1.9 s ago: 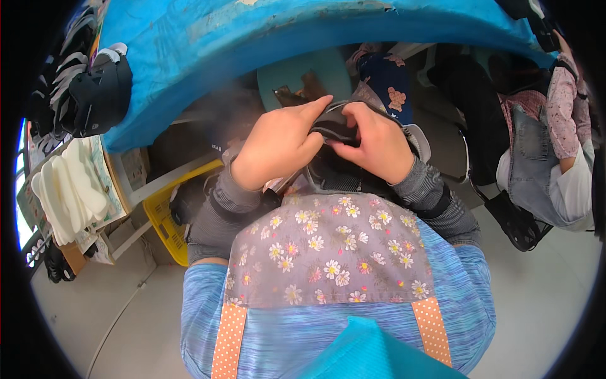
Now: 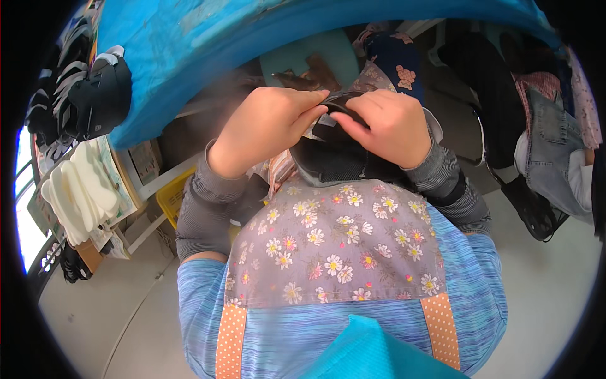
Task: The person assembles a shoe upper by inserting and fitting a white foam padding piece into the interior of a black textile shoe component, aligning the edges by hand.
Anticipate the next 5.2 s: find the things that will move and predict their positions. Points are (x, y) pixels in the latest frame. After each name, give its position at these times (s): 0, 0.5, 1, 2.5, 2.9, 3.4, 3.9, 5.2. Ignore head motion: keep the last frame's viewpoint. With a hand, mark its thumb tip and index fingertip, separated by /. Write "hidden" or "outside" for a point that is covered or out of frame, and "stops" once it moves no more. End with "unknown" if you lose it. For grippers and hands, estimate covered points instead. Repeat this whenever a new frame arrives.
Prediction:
left hand: (323, 112)/(328, 94) (321, 111)/(337, 94) (329, 106)/(345, 85) (328, 109)/(331, 97) (322, 105)/(336, 87) (319, 107)/(332, 89) (310, 99)/(329, 83) (331, 107)/(334, 88)
right hand: (342, 117)/(359, 115) (353, 113)/(366, 116) (364, 119)/(377, 114) (349, 116)/(367, 122) (335, 122)/(360, 115) (338, 110)/(357, 116) (342, 134)/(364, 126) (363, 102)/(370, 95)

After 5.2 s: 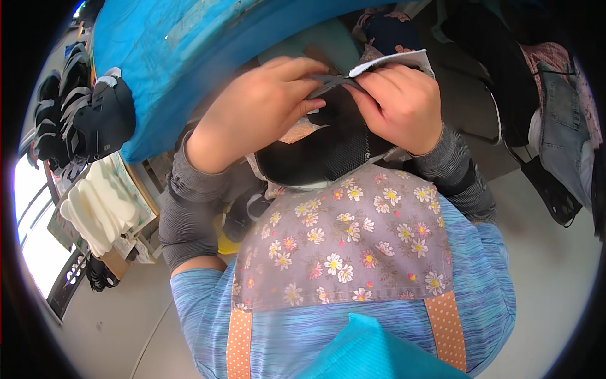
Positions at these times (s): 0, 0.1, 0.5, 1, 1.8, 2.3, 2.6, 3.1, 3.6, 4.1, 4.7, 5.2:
black shoe upper with white trim: (339, 131) (337, 130) (344, 122) (348, 111) (275, 7) (367, 114) (359, 125) (365, 123) (369, 130) (365, 130) stops
left hand: (321, 99)/(322, 79) (322, 100)/(321, 82) (324, 89)/(317, 77) (340, 77)/(323, 77) (209, 34)/(227, 23) (353, 58)/(372, 41) (363, 80)/(361, 73) (377, 114)/(363, 107) (372, 96)/(351, 99) (366, 90)/(345, 97) (358, 82)/(338, 89) (364, 83)/(340, 90)
right hand: (356, 90)/(361, 81) (349, 89)/(356, 82) (364, 85)/(387, 83) (366, 56)/(382, 50) (397, 24)/outside (422, 75)/(404, 38) (409, 95)/(392, 70) (403, 90)/(388, 72) (400, 85)/(392, 79) (395, 83)/(366, 64) (374, 82)/(367, 73) (372, 87)/(365, 73)

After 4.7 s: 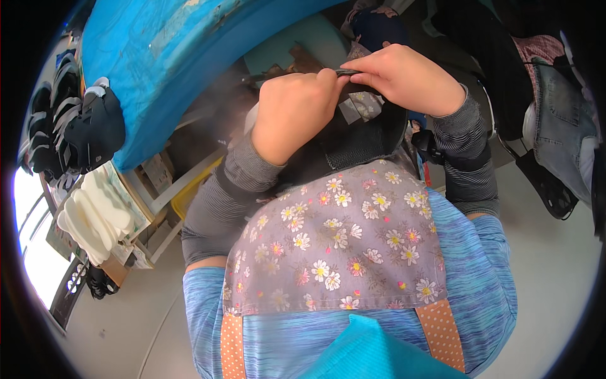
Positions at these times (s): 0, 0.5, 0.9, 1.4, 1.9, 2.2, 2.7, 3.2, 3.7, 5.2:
black shoe upper with white trim: (348, 131) (348, 132) (345, 133) (345, 127) (338, 119) (342, 108) (332, 110) (331, 126) (348, 28) (174, 197)
left hand: (342, 82)/(321, 91) (348, 83)/(323, 92) (341, 102)/(318, 106) (338, 113)/(318, 116) (319, 84)/(298, 96) (313, 89)/(292, 87) (286, 80)/(264, 84) (298, 96)/(270, 102) (205, 45)/(213, 27) (183, 50)/(197, 33)
right hand: (359, 82)/(351, 72) (357, 87)/(349, 73) (351, 83)/(346, 74) (358, 66)/(350, 60) (362, 76)/(366, 74) (365, 71)/(362, 62) (390, 78)/(380, 67) (336, 84)/(347, 66) outside (221, 54)/outside

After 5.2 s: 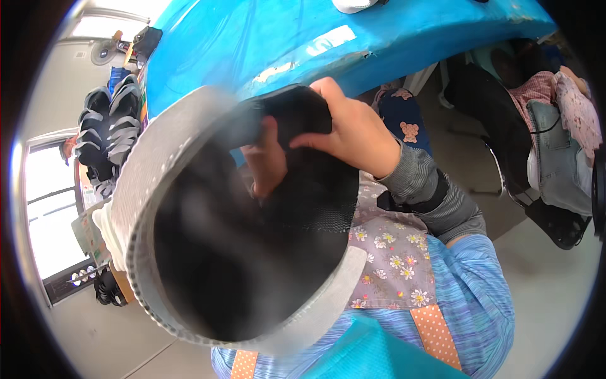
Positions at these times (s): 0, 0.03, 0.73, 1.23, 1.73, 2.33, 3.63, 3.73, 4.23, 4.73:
black shoe upper with white trim: (241, 218) (241, 219) (388, 139) (393, 123) (402, 161) (392, 142) (383, 173) (386, 177) (386, 176) (391, 174)
left hand: (263, 120)/(269, 109) (262, 120)/(266, 108) (332, 125)/(327, 111) (357, 185)/(345, 176) (349, 162)/(348, 146) (331, 125)/(323, 123) (347, 171)/(336, 165) (347, 173)/(336, 168) (350, 183)/(332, 180) (352, 183)/(339, 173)
right hand: (294, 131)/(313, 97) (296, 134)/(313, 102) (330, 106)/(322, 96) (346, 93)/(344, 104) (357, 92)/(352, 104) (329, 139)/(324, 94) (334, 111)/(341, 99) (333, 127)/(338, 101) (340, 131)/(345, 121) (348, 119)/(347, 118)

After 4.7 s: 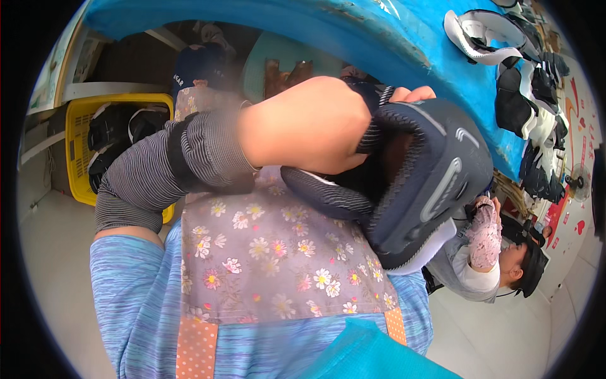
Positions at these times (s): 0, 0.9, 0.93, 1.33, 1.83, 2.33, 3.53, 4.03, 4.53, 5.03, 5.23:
black shoe upper with white trim: (412, 180) (415, 192) (414, 187) (405, 186) (403, 196) (411, 173) (422, 156) (448, 165) (439, 161) (431, 169) (435, 179)
left hand: (352, 149)/(351, 132) (370, 171)/(353, 147) (369, 184)/(357, 159) (350, 181)/(333, 153) (356, 178)/(341, 153) (367, 117)/(352, 136) (356, 144)/(323, 122) (348, 152)/(332, 139) (383, 139)/(365, 115) (384, 129)/(393, 97) (377, 159)/(390, 135)
right hand: (420, 109)/(410, 102) (412, 101)/(399, 109) (405, 104)/(392, 109) (375, 113)/(365, 110) (356, 122)/(350, 110) (382, 116)/(388, 94) (405, 95)/(386, 81) (434, 108)/(421, 92) (422, 101)/(409, 91) (418, 117)/(407, 99) (422, 121)/(413, 101)

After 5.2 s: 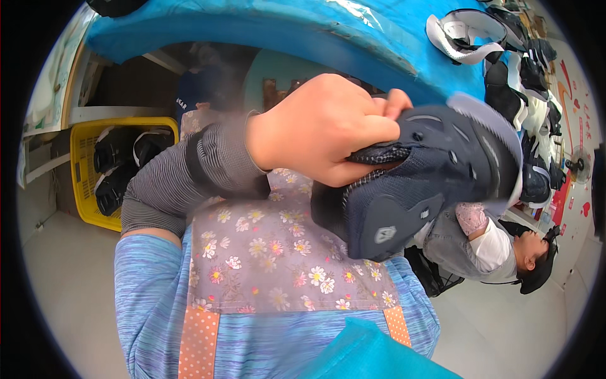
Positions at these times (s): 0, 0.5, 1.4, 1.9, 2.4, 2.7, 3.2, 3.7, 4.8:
black shoe upper with white trim: (426, 175) (418, 179) (252, 47) (153, 59) (171, 48) (159, 113) (183, 147) (206, 151) (387, 161)
left hand: (371, 163)/(380, 141) (380, 131)/(393, 101) (267, 16)/(285, 19) (246, 2)/(262, 12) (227, 9)/(245, 15) (245, 13)/(258, 12) (246, 6)/(269, 11) (270, 32)/(273, 19) (346, 155)/(347, 138)
right hand: (410, 124)/(400, 107) (371, 131)/(361, 112) (324, 65)/(327, 61) (306, 79)/(310, 55) (312, 66)/(331, 45) (322, 53)/(340, 44) (305, 67)/(334, 63) (311, 65)/(329, 64) (372, 135)/(375, 119)

